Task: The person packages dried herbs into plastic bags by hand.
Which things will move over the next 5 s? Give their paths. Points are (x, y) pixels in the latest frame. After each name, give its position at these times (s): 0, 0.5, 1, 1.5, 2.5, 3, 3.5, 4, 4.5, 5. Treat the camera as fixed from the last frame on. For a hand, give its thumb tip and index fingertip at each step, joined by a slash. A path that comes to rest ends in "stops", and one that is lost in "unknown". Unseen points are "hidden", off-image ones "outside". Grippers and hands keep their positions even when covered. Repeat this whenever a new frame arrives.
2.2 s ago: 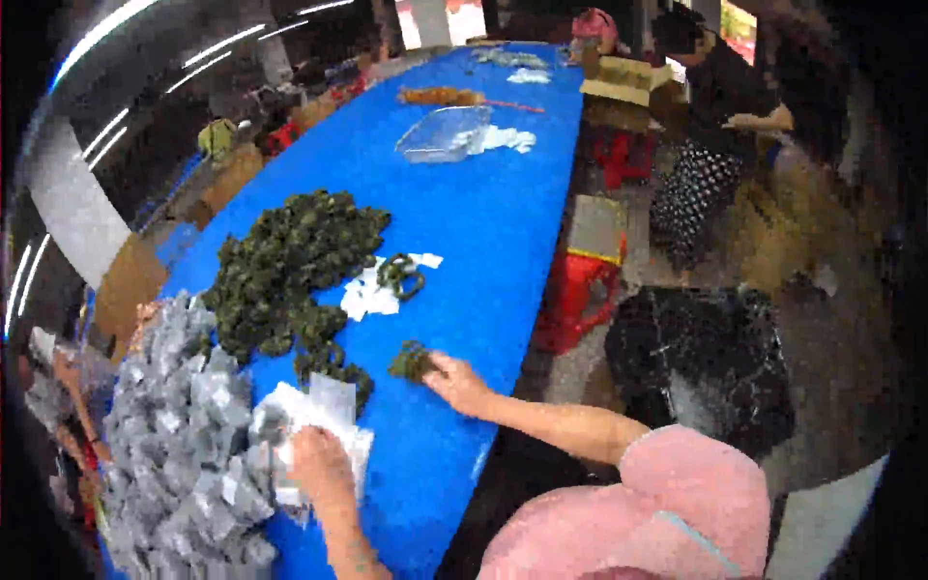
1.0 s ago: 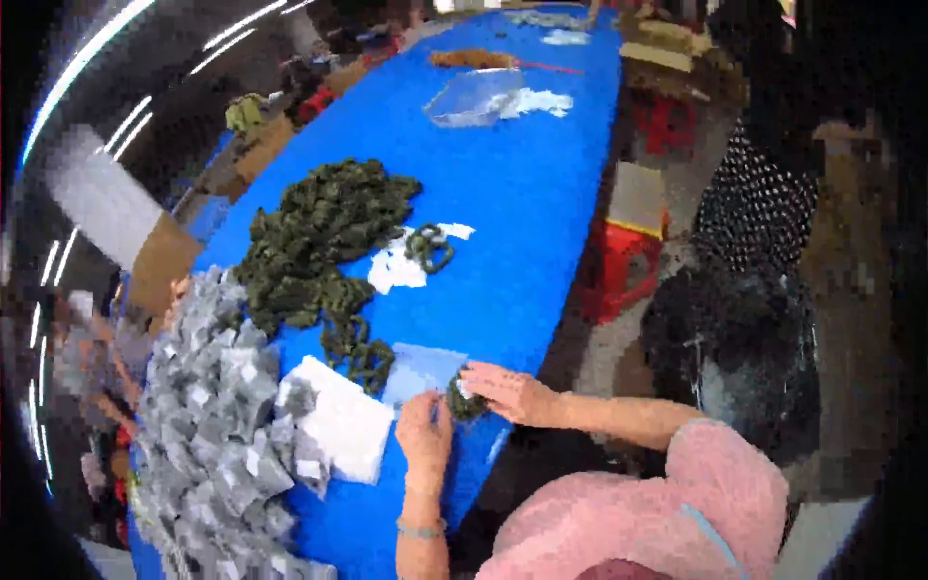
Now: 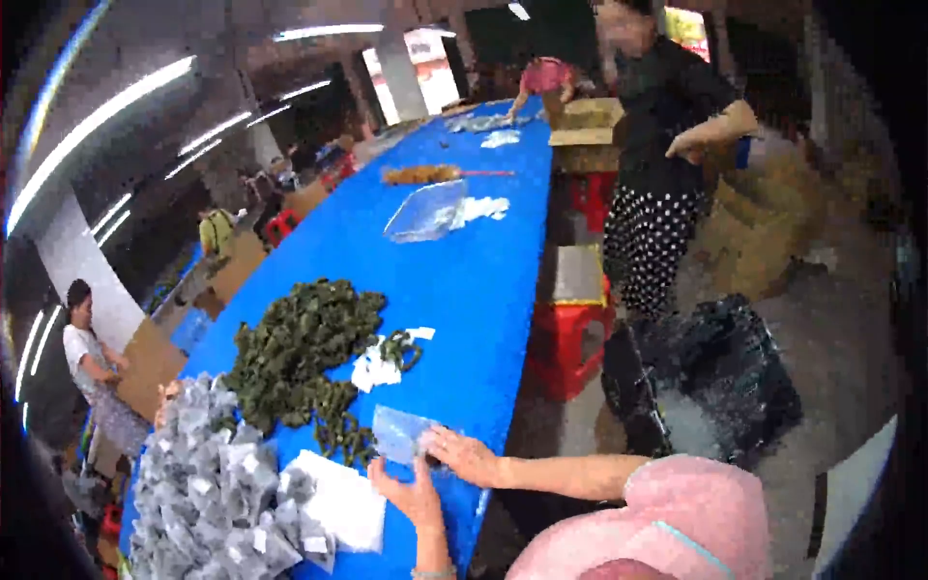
clear plastic bag: (406, 436) (403, 444) (393, 454) (436, 459) (443, 461) (444, 465) (432, 458) (429, 460) (431, 457) (441, 461)
dark green herb ring bundle: (429, 449) (428, 447) (397, 447) (428, 451) (436, 453) (435, 455) (422, 451) (419, 455) (418, 453) (427, 453)
left hand: (419, 460)/(396, 453) (409, 445)/(412, 448) (405, 452)/(408, 439) (429, 466)/(444, 459) (416, 454)/(407, 446) (410, 460)/(407, 451) (406, 457)/(383, 454) (446, 490)/(456, 505) (439, 492)/(454, 506) (429, 502)/(422, 496)
right hand: (439, 455)/(422, 440) (443, 453)/(426, 437) (422, 460)/(397, 446) (446, 458)/(431, 432) (438, 462)/(425, 433) (443, 466)/(429, 443) (433, 453)/(423, 428) (463, 462)/(453, 455) (455, 500)/(453, 499) (644, 328)/(639, 315)

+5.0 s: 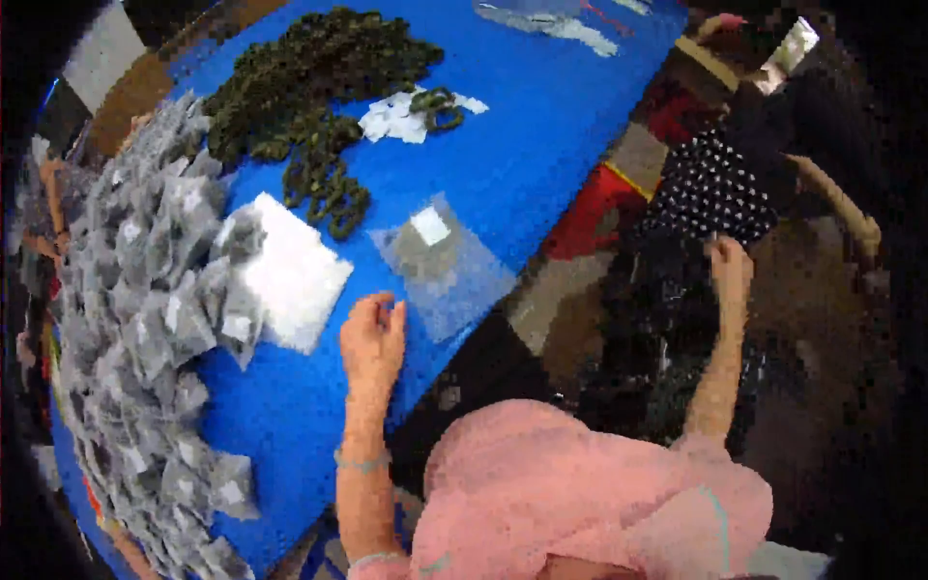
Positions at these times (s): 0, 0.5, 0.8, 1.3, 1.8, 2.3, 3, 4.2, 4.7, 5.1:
clear plastic bag: (439, 264) (425, 246) (429, 252) (426, 254) (430, 256) (454, 243) (450, 252) hidden hidden hidden
dark green herb ring bundle: (426, 245) (425, 245) (428, 249) (425, 251) (430, 252) (450, 243) (449, 254) hidden hidden hidden
dark green herb ring bundle: hidden hidden hidden hidden hidden hidden hidden hidden (417, 120) (403, 240)
left hand: (402, 313)/(395, 300) (415, 289)/(413, 290) (394, 277)/(402, 294) (395, 281)/(399, 301) (402, 285)/(374, 266) (468, 240)/(427, 205) (481, 263)/(433, 227) (119, 327)/(87, 331) (389, 272)/(366, 241) (427, 274)/(408, 235)
right hand: (709, 259)/(711, 243) (475, 250)/(472, 253) (470, 235)/(473, 246) (466, 234)/(474, 245) (511, 199)/(520, 162) (571, 155)/(578, 131) (570, 146)/(569, 134) (519, 135)/(511, 127) (425, 138)/(420, 128) (379, 134)/(377, 125)

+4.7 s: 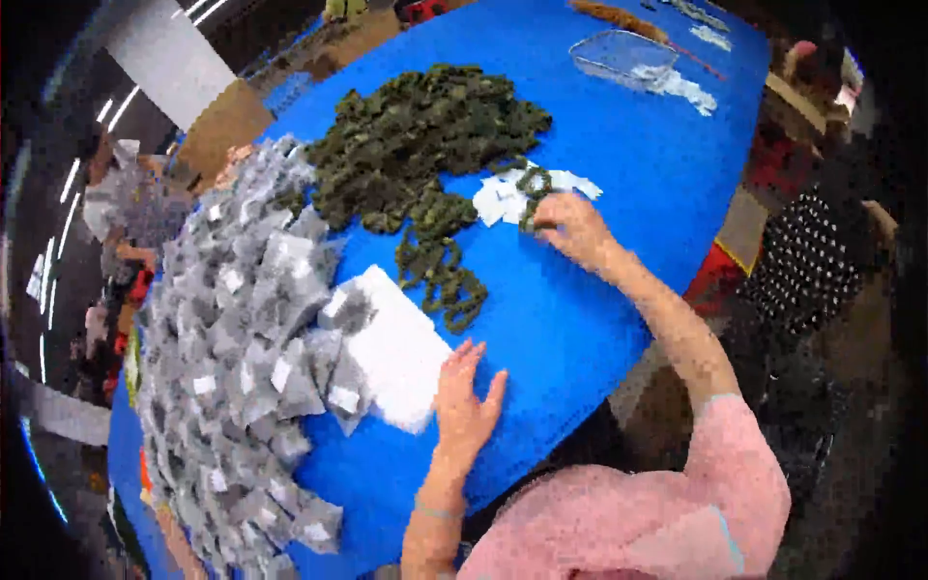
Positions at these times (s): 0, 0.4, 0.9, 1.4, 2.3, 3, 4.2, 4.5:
clear plastic bag: hidden hidden hidden hidden hidden hidden (506, 349) (524, 341)
dark green herb ring bundle: (534, 217) (515, 346) (490, 360) (529, 317) (551, 250) (523, 340) (585, 370) (548, 408)
left hand: (499, 378)/(480, 348) (535, 380)/(521, 343) (494, 362)/(487, 345) (403, 347)/(403, 340) (380, 229)/(376, 223) (515, 370)/(516, 358) (524, 375)/(523, 371) (518, 378)/(514, 378)
right hand: (541, 238)/(536, 226) (492, 217)/(490, 206) (496, 355)/(480, 336) (529, 330)/(518, 304) (559, 253)/(554, 237) (548, 357)/(522, 330) (616, 375)/(604, 341) (587, 413)/(553, 404)

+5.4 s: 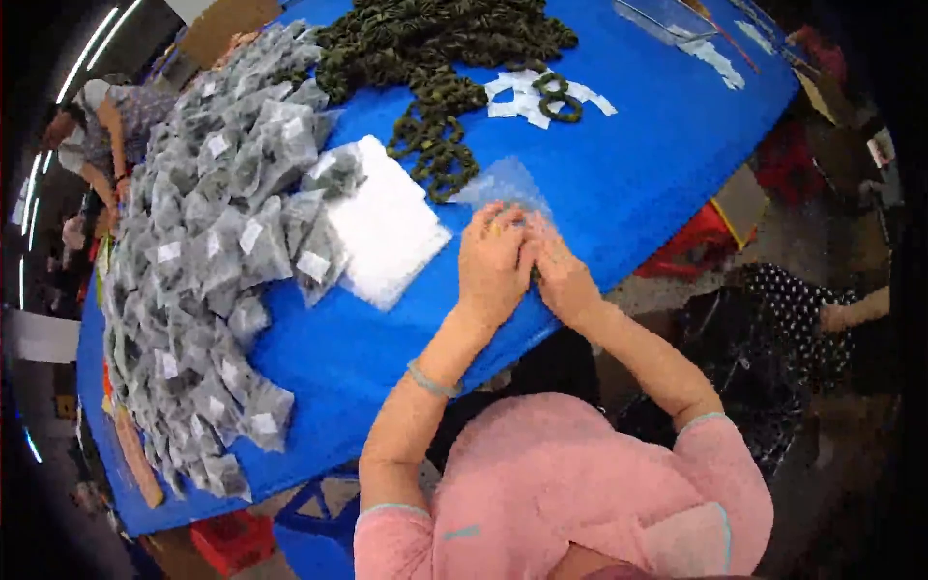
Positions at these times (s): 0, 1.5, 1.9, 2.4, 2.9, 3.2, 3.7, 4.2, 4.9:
clear plastic bag: (505, 196) (477, 226) (492, 218) (505, 234) (512, 236) (516, 237) (533, 258) (526, 245) (534, 249)
dark green herb ring bundle: (522, 239) (473, 224) (488, 213) (499, 222) (507, 227) (508, 230) (525, 237) (526, 244) (534, 246)
left hand: (529, 241)/(525, 234) (480, 282)/(443, 236) (490, 280)/(465, 225) (488, 280)/(485, 301) (506, 294)/(508, 318) (505, 290)/(515, 310) (494, 282)/(488, 270) (486, 278)/(494, 289) (516, 253)/(495, 220)
right hand: (536, 259)/(525, 226) (491, 255)/(474, 230) (494, 256)/(474, 231) (558, 254)/(561, 231) (523, 307)/(520, 300) (531, 306)/(534, 305) (716, 274)/(712, 254) (584, 244)/(580, 252) (587, 229)/(582, 217)

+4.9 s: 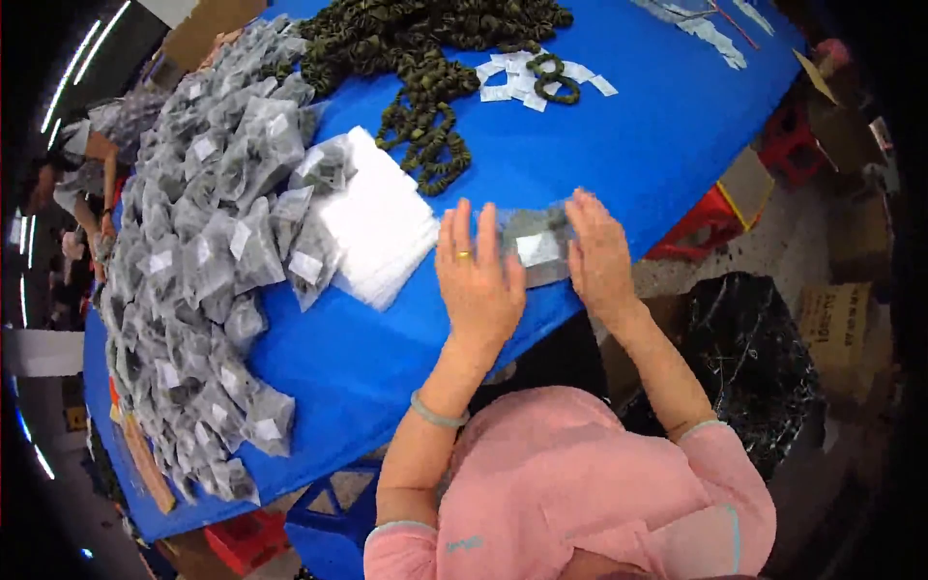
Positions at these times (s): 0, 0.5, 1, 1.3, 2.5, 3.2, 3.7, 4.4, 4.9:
clear plastic bag: (534, 244) (336, 178) (160, 236) (159, 210) (159, 210) hidden hidden hidden hidden
dark green herb ring bundle: (534, 241) (336, 174) (160, 236) (159, 210) (159, 210) hidden hidden hidden hidden
dark green herb ring bundle: (547, 67) (547, 67) (544, 57) (550, 49) (593, 55) (576, 50) (620, 60) (535, 47) (620, 120)
left hand: (515, 246)/(491, 213) (364, 199)/(322, 176) (185, 242)/(146, 243) (363, 195)/(340, 159) (399, 198)/(391, 182) (407, 195)/(398, 177) (365, 223)/(360, 211) (395, 59)/(389, 69) (533, 217)/(523, 233)
right hand: (589, 219)/(585, 206) (540, 101)/(538, 94) (543, 63)/(545, 55) (524, 82)/(527, 73) (552, 63)/(570, 44) (550, 40)/(552, 40) (631, 53)/(623, 50) (552, 33)/(536, 39) (628, 129)/(616, 112)

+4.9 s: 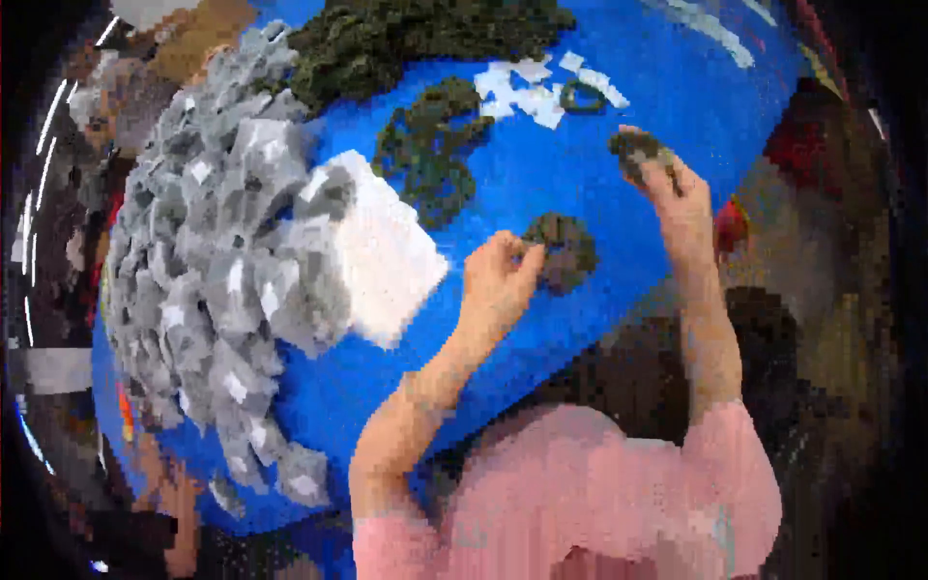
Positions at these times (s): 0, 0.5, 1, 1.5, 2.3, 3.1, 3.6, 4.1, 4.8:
clear plastic bag: hidden (387, 264) (380, 252) (502, 273) (493, 243) (451, 253) (466, 297) (490, 293) (516, 291)
dark green herb ring bundle: (637, 154) (552, 257) (551, 248) (592, 321) (509, 299) (462, 286) (468, 315) (481, 287) (513, 279)
left hand: (541, 254)/(531, 271) (362, 260)/(358, 254) (342, 244)/(338, 247) (519, 319)/(519, 316) (496, 314)/(494, 313) (463, 335)/(461, 342) (475, 373)/(469, 379) (482, 302)/(459, 278) (502, 335)/(476, 328)
right hand: (645, 163)/(631, 140) (539, 288)/(540, 236) (563, 259)/(564, 220) (618, 317)/(621, 279) (522, 318)/(503, 291) (492, 297)/(464, 266) (505, 328)/(486, 312) (534, 323)/(533, 297) (548, 287)/(557, 250)

